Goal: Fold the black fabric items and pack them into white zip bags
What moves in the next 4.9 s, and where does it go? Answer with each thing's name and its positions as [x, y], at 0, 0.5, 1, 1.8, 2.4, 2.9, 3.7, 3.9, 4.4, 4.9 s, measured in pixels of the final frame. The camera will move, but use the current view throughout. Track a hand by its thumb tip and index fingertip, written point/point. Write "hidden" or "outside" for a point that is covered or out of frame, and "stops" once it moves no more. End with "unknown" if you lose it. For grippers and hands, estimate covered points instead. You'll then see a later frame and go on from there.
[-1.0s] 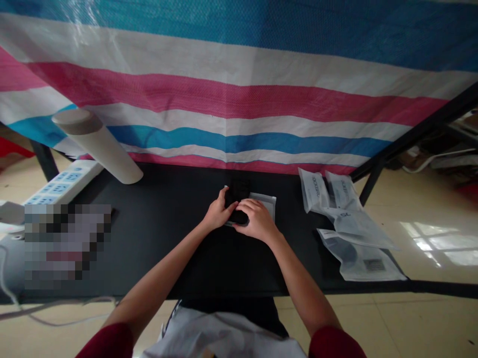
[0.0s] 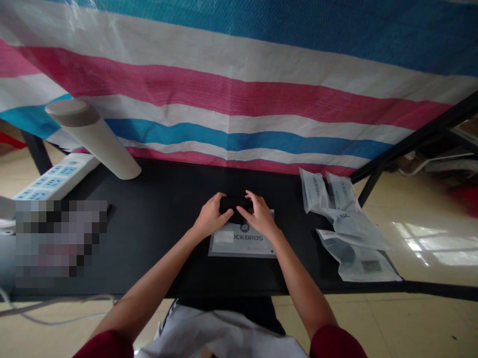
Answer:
black fabric item: [236, 207] [236, 208] [245, 202] [259, 193] [257, 193] [255, 196] [239, 222] [243, 213] [243, 216] [246, 209]
white zip bag: [242, 237] [242, 237] [242, 237] [222, 204] [218, 202] [213, 201] [235, 192] [228, 191] [225, 189] [225, 188]
left hand: [231, 209]/[228, 200] [232, 213]/[226, 208] [235, 222]/[229, 204] [233, 211]/[229, 197] [240, 224]/[227, 212] [229, 215]/[223, 215] [228, 209]/[233, 210] [228, 208]/[230, 208] [232, 209]/[234, 210] [222, 203]/[226, 201]
right hand: [239, 208]/[243, 191] [238, 215]/[241, 193] [245, 209]/[247, 200] [264, 193]/[263, 191] [260, 193]/[258, 191] [253, 198]/[258, 193] [241, 220]/[236, 211] [247, 209]/[244, 208] [245, 208]/[243, 207] [253, 207]/[252, 196]

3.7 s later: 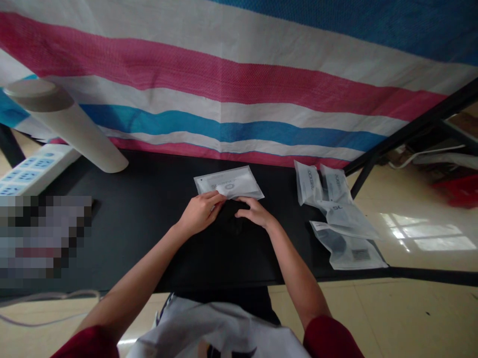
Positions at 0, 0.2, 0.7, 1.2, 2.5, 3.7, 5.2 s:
black fabric item: [232, 216] [236, 207] [237, 210] [240, 202] [237, 206] hidden hidden
white zip bag: [229, 185] [221, 184] [218, 182] [218, 181] [225, 191] [232, 219] [138, 174]
left hand: [221, 203]/[227, 203] [221, 201]/[224, 202] [225, 203]/[227, 204] [215, 197]/[219, 195] [228, 221]/[241, 192] [249, 249]/[255, 251] [170, 210]/[156, 194]
right hand: [235, 213]/[229, 205] [241, 202]/[238, 201] [239, 201]/[237, 200] [247, 201]/[246, 189] [241, 192]/[238, 190] [247, 195]/[260, 195] [344, 252]/[353, 250]

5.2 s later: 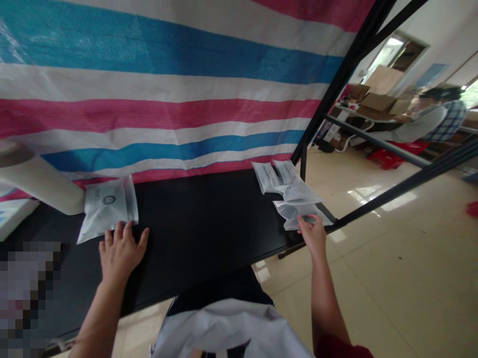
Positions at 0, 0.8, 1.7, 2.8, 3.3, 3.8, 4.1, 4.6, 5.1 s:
white zip bag: [302, 215] [214, 235] [193, 225] [198, 208] [199, 212] [196, 214] stops
black fabric item: hidden hidden hidden hidden [234, 189] [215, 199] [206, 201] [206, 199] [201, 210]
left hand: [147, 230]/[131, 220] [176, 213]/[167, 198] [206, 194]/[208, 197] [206, 204]/[198, 188] [214, 210]/[209, 196] [207, 207]/[194, 188] [211, 212]/[195, 186] [206, 212]/[189, 185] [194, 207]/[179, 185]
right hand: [299, 217]/[307, 215] [226, 263]/[214, 241] [209, 202]/[212, 210] [203, 208]/[205, 207] [232, 185]/[232, 183] [218, 190]/[216, 194] [213, 198]/[211, 194] [219, 191]/[218, 182] [212, 196]/[215, 188]

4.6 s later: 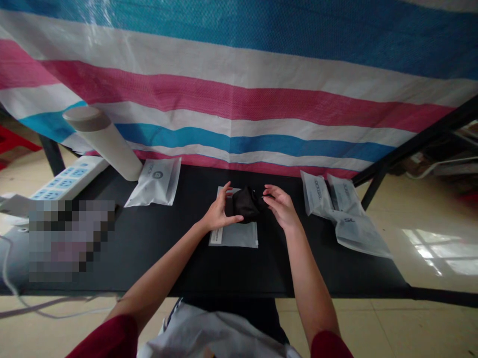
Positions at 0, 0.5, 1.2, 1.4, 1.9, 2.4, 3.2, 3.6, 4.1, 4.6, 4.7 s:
black fabric item: [244, 204] [236, 212] [239, 209] [240, 210] [241, 218] [245, 219] [247, 210] [236, 197] [266, 175] [295, 143] [303, 131]
left hand: [241, 218]/[230, 182] [230, 207]/[220, 179] [212, 200]/[219, 198] [213, 200]/[222, 194] [220, 197]/[222, 193] [221, 195]/[219, 198] [212, 195]/[224, 188] [217, 173]/[221, 171] [259, 122]/[259, 119] [274, 199]/[254, 146] [267, 208]/[248, 158]
right hand: [263, 201]/[262, 188] [250, 200]/[255, 192] [266, 206]/[263, 203] [268, 208]/[259, 203] [264, 217]/[258, 212] [270, 198]/[269, 194] [212, 241]/[216, 222] [270, 209]/[265, 205] [320, 142]/[324, 124] [344, 43]/[334, 56] [372, 14]/[367, 27]

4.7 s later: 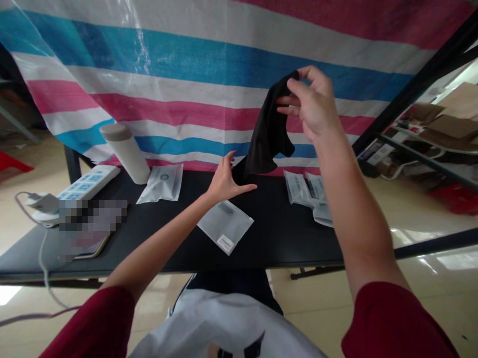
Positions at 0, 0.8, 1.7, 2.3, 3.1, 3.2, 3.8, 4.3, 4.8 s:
black fabric item: [268, 131] [233, 174] [234, 210] [236, 188] [233, 201] stops
left hand: [253, 188]/[238, 153] [174, 190]/[174, 189] [184, 205]/[185, 204] [169, 184]/[177, 185] [233, 207]/[226, 187] [230, 206]/[225, 187] [217, 211]/[226, 202] [224, 198]/[222, 204] [225, 216]/[227, 202]
right hand: [286, 77]/[286, 82] [288, 168]/[292, 168] [288, 220]/[289, 220] [307, 195]/[306, 198] [233, 212]/[241, 191] unknown

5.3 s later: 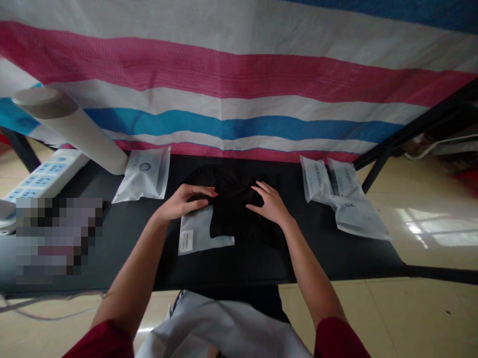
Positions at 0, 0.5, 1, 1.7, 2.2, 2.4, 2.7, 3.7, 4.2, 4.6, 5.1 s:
black fabric item: [235, 202] [235, 204] [234, 203] [245, 206] [243, 205] [246, 205] [254, 205] [247, 212] [248, 205] [247, 198] [249, 198]
left hand: [212, 203]/[218, 197] [231, 225]/[229, 188] [195, 195]/[177, 193] [234, 186]/[231, 181] [220, 205]/[221, 195] [232, 214]/[230, 195] [246, 224]/[255, 214] [221, 252]/[228, 232] [216, 227]/[218, 227] [222, 197]/[220, 193] [225, 200]/[222, 197]
right hand: [247, 206]/[250, 187] [249, 207]/[250, 187] [251, 205]/[253, 187] [257, 204]/[258, 189] [258, 203]/[257, 190] [258, 202]/[257, 190] [259, 202]/[257, 190] [276, 252]/[270, 238] [282, 219]/[278, 217] [274, 203]/[273, 202] [277, 210]/[276, 206]

